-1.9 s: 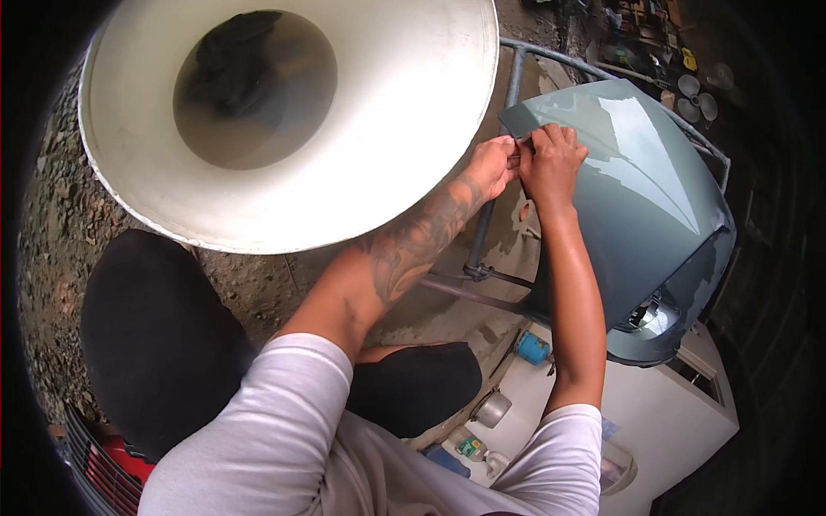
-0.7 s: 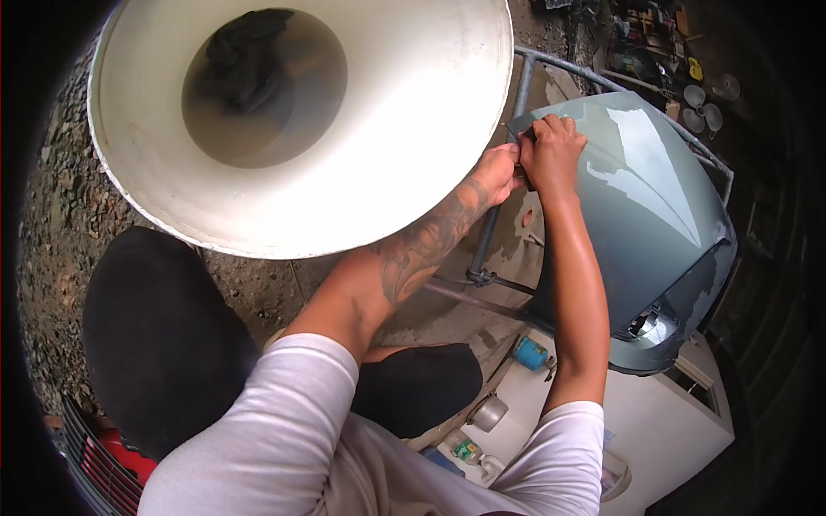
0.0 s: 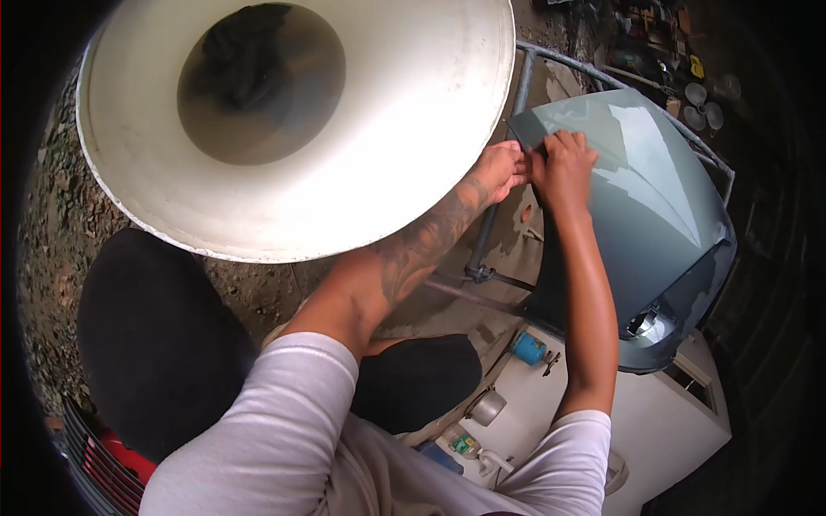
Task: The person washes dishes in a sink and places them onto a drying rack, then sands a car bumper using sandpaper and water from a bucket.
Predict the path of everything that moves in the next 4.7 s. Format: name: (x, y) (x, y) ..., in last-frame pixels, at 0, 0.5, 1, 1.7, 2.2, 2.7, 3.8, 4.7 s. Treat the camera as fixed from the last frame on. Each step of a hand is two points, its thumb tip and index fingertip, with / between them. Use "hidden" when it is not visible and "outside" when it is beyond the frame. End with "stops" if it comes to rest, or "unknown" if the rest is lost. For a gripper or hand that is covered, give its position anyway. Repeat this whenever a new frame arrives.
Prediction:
dark sandpaper pad: (537, 154) (525, 133) (526, 120) (527, 118) (532, 121) (516, 123) (525, 125) (521, 130)
left hand: (521, 149)/(531, 147) (514, 138)/(520, 129) (511, 125)/(516, 119) (510, 123)/(515, 118) (510, 135)/(519, 125) (506, 128)/(518, 120) (502, 124)/(516, 127) (497, 120)/(513, 126)
right hand: (539, 151)/(544, 149) (526, 132)/(531, 130) (530, 113)/(536, 111) (528, 112)/(534, 109) (533, 118)/(539, 112) (515, 121)/(524, 118) (527, 127)/(533, 125) (523, 129)/(530, 127)

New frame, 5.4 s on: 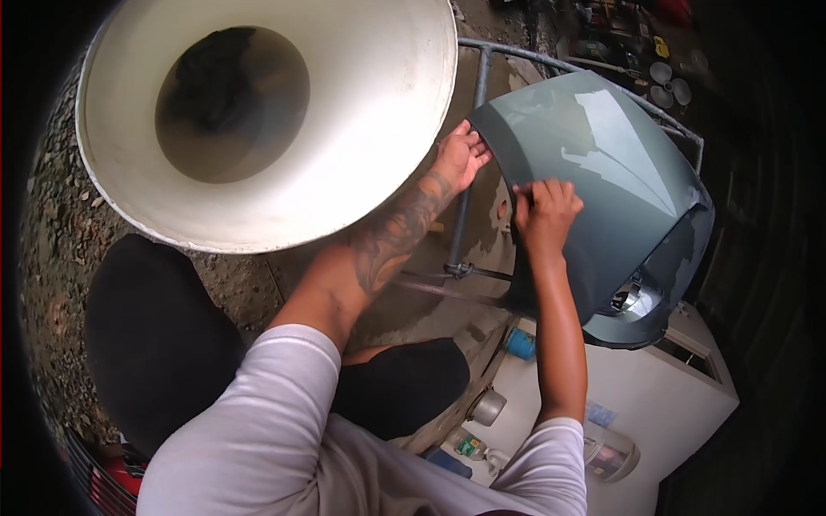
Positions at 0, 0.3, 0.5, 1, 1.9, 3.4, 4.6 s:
dark sandpaper pad: (525, 199) (529, 237) (519, 208) (543, 273) (523, 240) (554, 175) (554, 242)
left hand: (476, 133)/(486, 124) (498, 167)/(511, 164) (498, 165)/(511, 163) (527, 227)/(530, 212) (504, 183)/(520, 205) (516, 251)/(510, 245) (501, 206)/(501, 208)
right hand: (521, 190)/(530, 192) (526, 230)/(533, 232) (518, 205)/(526, 206) (553, 254)/(562, 257) (530, 224)/(536, 231) (560, 139)/(582, 79) (541, 236)/(556, 231)

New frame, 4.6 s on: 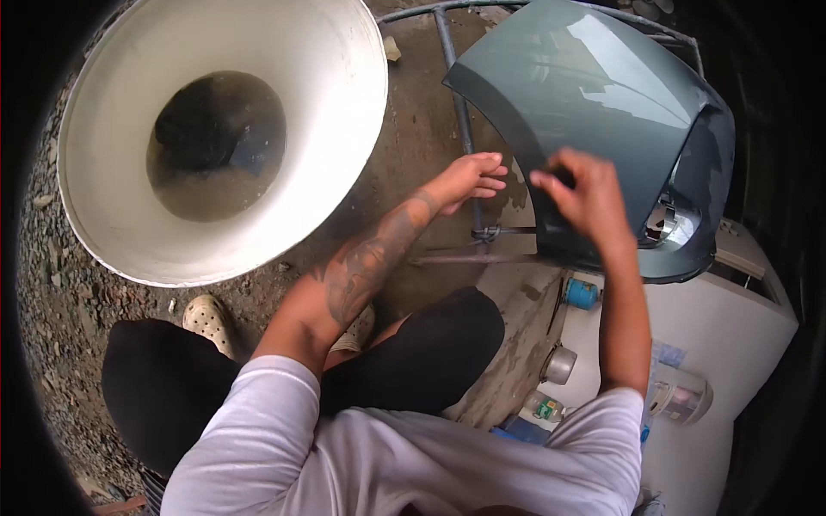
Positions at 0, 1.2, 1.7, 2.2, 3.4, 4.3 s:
dark sandpaper pad: (558, 181) (529, 178) (451, 141) (500, 141) (525, 162) (509, 136)
left hand: (498, 158)/(502, 160) (506, 147)/(523, 159) (455, 140)/(454, 124) (493, 163)/(490, 122) (506, 180)/(510, 138) (493, 163)/(492, 118)
right hand: (541, 178)/(557, 169) (526, 165)/(534, 169) (494, 201)/(487, 193) (547, 201)/(536, 189) (529, 211)/(519, 175) (538, 210)/(529, 179)

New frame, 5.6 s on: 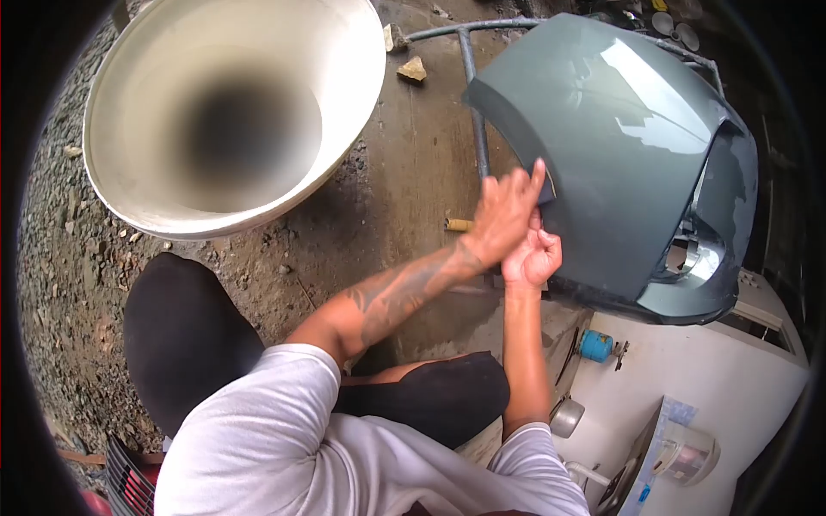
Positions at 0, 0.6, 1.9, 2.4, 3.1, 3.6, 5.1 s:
dark sandpaper pad: (545, 187) (548, 191) (543, 177) (546, 177) (497, 123) (493, 119) (484, 97)
left hand: (524, 206)/(536, 162) (527, 207)/(544, 166) (520, 191)/(538, 148) (525, 192)/(546, 153) (486, 149)/(482, 112) (489, 142)/(478, 106) (478, 123)/(479, 88)

